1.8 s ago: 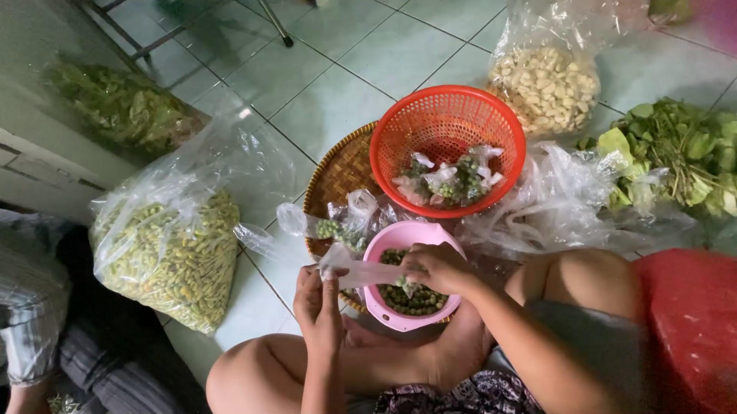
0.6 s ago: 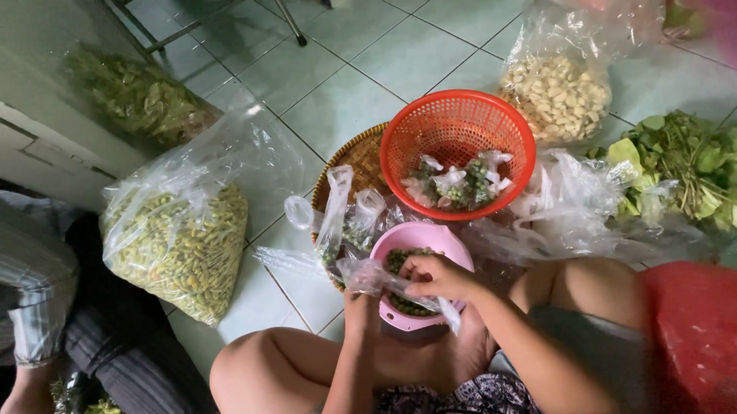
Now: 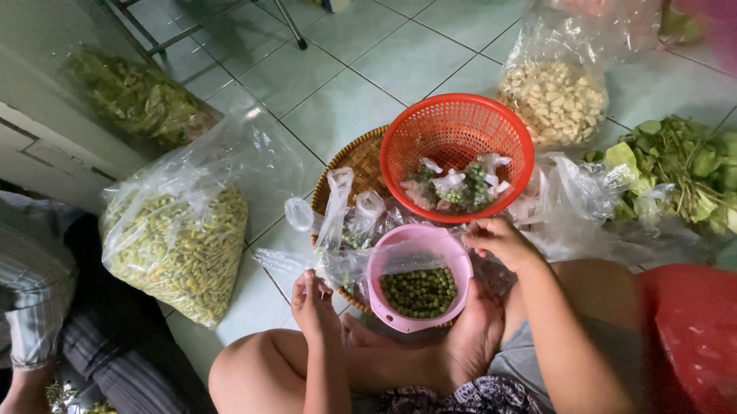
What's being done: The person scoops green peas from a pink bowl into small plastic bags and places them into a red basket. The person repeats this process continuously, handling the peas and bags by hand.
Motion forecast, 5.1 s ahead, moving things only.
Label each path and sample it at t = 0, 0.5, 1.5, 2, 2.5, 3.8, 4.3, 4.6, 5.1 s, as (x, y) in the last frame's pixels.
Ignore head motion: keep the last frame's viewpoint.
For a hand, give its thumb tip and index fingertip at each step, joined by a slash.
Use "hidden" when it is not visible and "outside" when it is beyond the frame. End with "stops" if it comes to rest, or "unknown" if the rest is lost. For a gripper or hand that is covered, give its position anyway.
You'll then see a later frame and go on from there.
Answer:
small clear plastic bag for peas: (386, 255) (383, 286) (392, 276) (386, 279) (389, 276) (410, 274) (369, 256) (378, 259) (396, 271)
left hand: (307, 273)/(314, 279) (409, 287)/(408, 287) (397, 284)/(397, 273) (388, 280)/(385, 282) (389, 282)/(383, 283) (422, 294)/(410, 286) (373, 278)/(374, 274) (388, 283)/(387, 280) (398, 291)/(399, 285)
right hand: (462, 241)/(470, 239) (394, 279)/(405, 272) (403, 272)/(405, 269) (398, 276)/(397, 274) (401, 278)/(400, 279) (435, 277)/(440, 277) (408, 276)/(407, 265) (407, 298)/(402, 278) (416, 267)/(418, 267)

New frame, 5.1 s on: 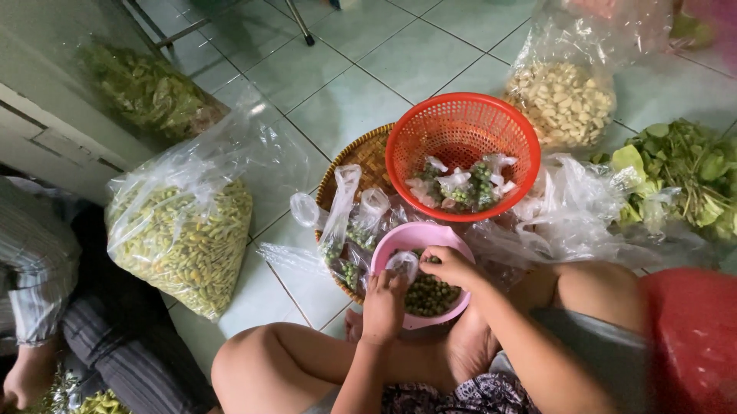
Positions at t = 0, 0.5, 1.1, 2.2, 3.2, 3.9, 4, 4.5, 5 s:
small clear plastic bag for peas: (401, 269) (420, 280) (416, 280) (407, 273) (402, 269) (406, 267) (406, 267) (393, 260) (403, 269)
left hand: (402, 289)/(403, 283) (429, 293)/(427, 291) (422, 290)/(418, 291) (420, 290)/(409, 282) (412, 289)/(405, 284) (416, 289)/(415, 284) (416, 290)/(415, 286) (393, 274)/(393, 275) (411, 283)/(405, 285)
right hand: (421, 266)/(422, 266) (424, 241)/(421, 256) (411, 258)/(406, 270) (441, 279)/(437, 268) (437, 292)/(435, 282) (418, 275)/(403, 280) (418, 274)/(402, 279) (436, 305)/(422, 284) (434, 269)/(430, 272)

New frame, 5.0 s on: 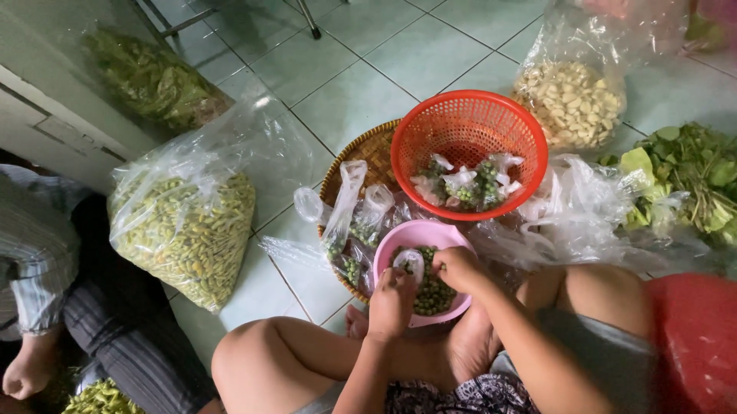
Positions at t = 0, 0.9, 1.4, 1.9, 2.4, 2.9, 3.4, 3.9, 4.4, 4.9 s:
small clear plastic bag for peas: (408, 268) (370, 232) (352, 217) (362, 217) (375, 218) stops
small clear plastic bag for peas: hidden hidden hidden (490, 239) (472, 233) (430, 254) (407, 261) (387, 266) (382, 258) (396, 251)
left hand: (414, 282)/(409, 284) (360, 225)/(358, 227) (327, 204)/(329, 207) (325, 201)/(333, 202) (394, 275)/(411, 255) (409, 286)/(416, 280) (417, 295)/(394, 262) (424, 286)/(415, 290) (407, 281)/(405, 287) (389, 289)/(382, 279)
right hand: (438, 269)/(434, 271) (491, 253)/(502, 231) (487, 250)/(495, 242) (488, 250)/(489, 241) (476, 240)/(464, 238) (431, 249)/(425, 234) (416, 281)/(405, 255) (426, 261)/(422, 259) (412, 266)/(414, 258) (404, 289)/(397, 271)

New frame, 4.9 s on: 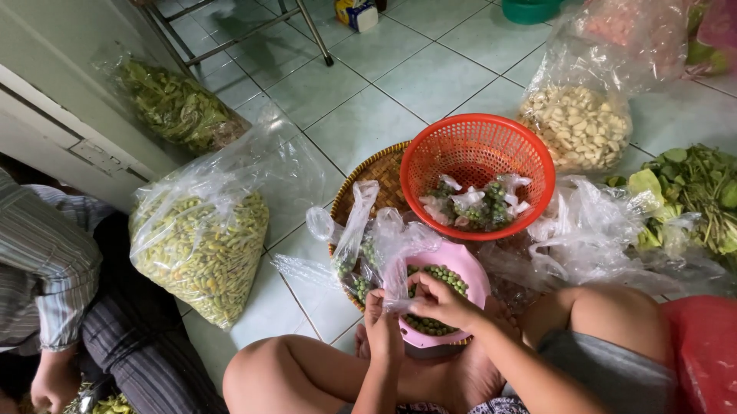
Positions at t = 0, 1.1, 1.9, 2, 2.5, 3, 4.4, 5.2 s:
small clear plastic bag for peas: (403, 270) (406, 290) (413, 291) (414, 287) (420, 282) (400, 279) (419, 291) (411, 290)
left hand: (397, 309)/(389, 298) (398, 313)/(395, 299) (412, 299)/(406, 285) (408, 300)/(418, 294) (413, 310)/(422, 302) (400, 308)/(403, 294) (434, 315)/(432, 314) (421, 310)/(418, 306)
right hand: (412, 309)/(405, 290) (415, 303)/(414, 285) (423, 290)/(412, 286) (428, 295)/(418, 286) (434, 284)/(424, 277) (413, 309)/(421, 288) (434, 297)/(415, 301) (455, 319)/(447, 314)

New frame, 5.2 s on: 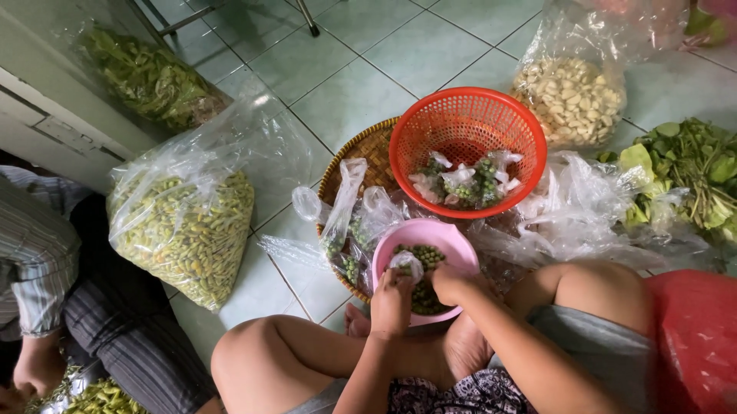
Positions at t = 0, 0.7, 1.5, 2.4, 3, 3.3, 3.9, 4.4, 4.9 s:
small clear plastic bag for peas: (404, 268) (405, 263) (408, 274) (438, 298) (411, 250) (387, 254) (411, 332) (422, 266) (399, 285)
left hand: (414, 287)/(410, 283) (419, 281)/(413, 281) (415, 285)/(392, 254) (442, 332)/(458, 319) (405, 287)/(413, 300) (384, 273)/(405, 280) (427, 312)/(429, 328) (401, 280)/(399, 279) (396, 279)/(401, 284)
right hand: (447, 295)/(440, 291) (419, 272)/(406, 267) (419, 277)/(409, 281) (447, 291)/(434, 269) (485, 253)/(481, 243) (477, 242)/(483, 239) (417, 353)/(381, 291) (439, 282)/(430, 279) (431, 299)/(443, 304)

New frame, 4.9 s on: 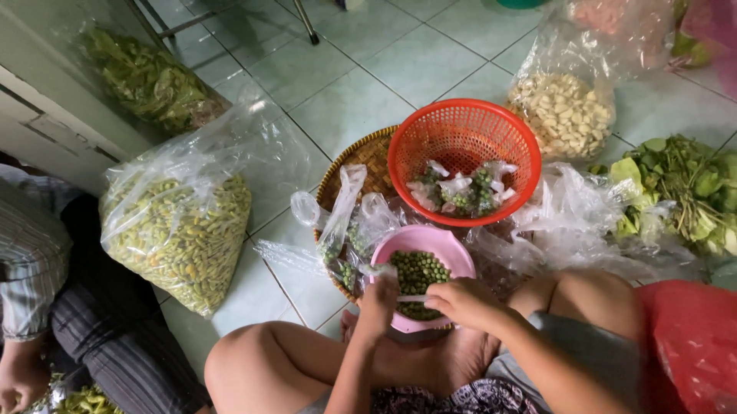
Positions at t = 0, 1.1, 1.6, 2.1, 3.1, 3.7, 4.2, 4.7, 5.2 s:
small clear plastic bag for peas: (371, 225) (371, 225) (371, 225) (371, 225) (371, 228) (425, 263) (422, 302) (403, 273) (389, 276)
small clear plastic bag for peas: (397, 289) (430, 299) (421, 293) (432, 301) (477, 203) (468, 186) stops
left hand: (394, 283)/(398, 288) (415, 299)/(430, 294) (403, 289)/(400, 280) (420, 292)/(415, 284) (384, 254)/(349, 234) (427, 278)/(427, 295) (427, 305)/(424, 323) (395, 280)/(392, 279) (388, 269)/(393, 279)
right hand: (429, 302)/(440, 308) (424, 283)/(420, 275) (412, 290)/(406, 281) (421, 281)/(418, 280) (467, 217)/(474, 202) (427, 267)/(431, 271) (501, 218)/(492, 234) (427, 273)/(443, 283) (427, 291)/(442, 299)

